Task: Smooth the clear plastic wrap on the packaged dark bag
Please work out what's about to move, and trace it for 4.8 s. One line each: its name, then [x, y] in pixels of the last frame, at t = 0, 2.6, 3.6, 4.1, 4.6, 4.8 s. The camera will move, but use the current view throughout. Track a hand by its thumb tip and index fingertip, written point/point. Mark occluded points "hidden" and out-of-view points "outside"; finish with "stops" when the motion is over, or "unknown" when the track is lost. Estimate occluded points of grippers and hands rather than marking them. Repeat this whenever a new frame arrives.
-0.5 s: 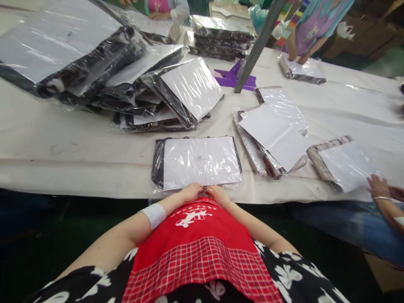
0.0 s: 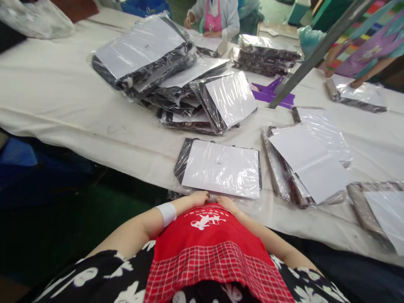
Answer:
dark bag with white sheet in clear plastic wrap: [218, 167] [218, 165] [217, 165] [208, 159] [224, 162] [214, 162]
right hand: [215, 205]/[216, 208] [219, 195]/[222, 194] [217, 182]/[220, 183] unknown

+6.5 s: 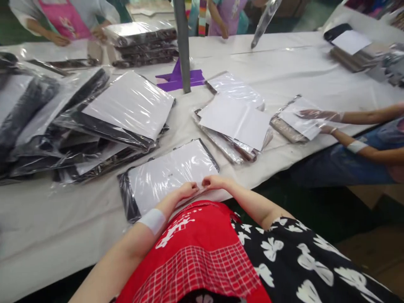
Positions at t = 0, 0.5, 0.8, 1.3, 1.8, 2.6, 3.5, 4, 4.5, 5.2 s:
left hand: [199, 190]/[197, 193] [203, 193]/[203, 194] [203, 191]/[202, 193] [203, 190]/[202, 192] [200, 194]/[204, 195] [201, 194]/[204, 197] [201, 203]/[203, 203] unknown
right hand: [206, 190]/[203, 187] [208, 189]/[208, 190] [207, 185]/[206, 185] [206, 196]/[207, 197] [207, 196]/[206, 194] [212, 193]/[212, 195] [227, 188]/[225, 189] [221, 169]/[221, 170] [212, 180]/[215, 181] [199, 175]/[204, 178]

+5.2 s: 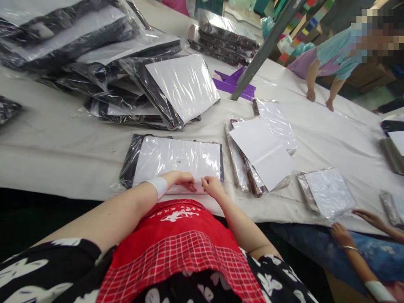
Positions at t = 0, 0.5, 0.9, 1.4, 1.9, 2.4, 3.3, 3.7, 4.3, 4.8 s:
left hand: [192, 185]/[195, 190] [193, 187]/[195, 190] [160, 179]/[165, 180] [171, 190]/[169, 191] [172, 180]/[167, 185] [172, 183]/[171, 183] [151, 160]/[154, 156] [138, 187]/[136, 183] [157, 188]/[159, 182] [159, 186]/[158, 186]
right hand: [204, 179]/[205, 184] [195, 187]/[196, 187] [194, 184]/[196, 186] [193, 184]/[196, 185] [193, 183]/[195, 185] [193, 179]/[196, 182] [174, 175]/[175, 181] stops

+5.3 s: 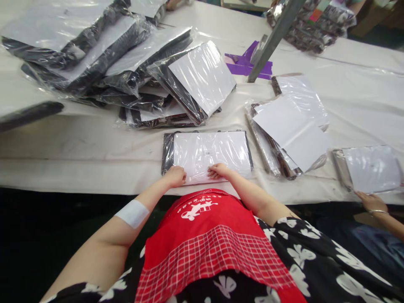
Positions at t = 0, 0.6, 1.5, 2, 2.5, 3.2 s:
left hand: [185, 181]/[183, 181] [170, 182]/[170, 181] [172, 169]/[170, 172] [159, 176]/[156, 176] [149, 165]/[149, 163] [181, 172]/[179, 160]
right hand: [207, 167]/[209, 172] [206, 166]/[208, 172] [205, 165]/[204, 171] [183, 172]/[183, 176] [180, 171]/[181, 175] [214, 169]/[212, 170]

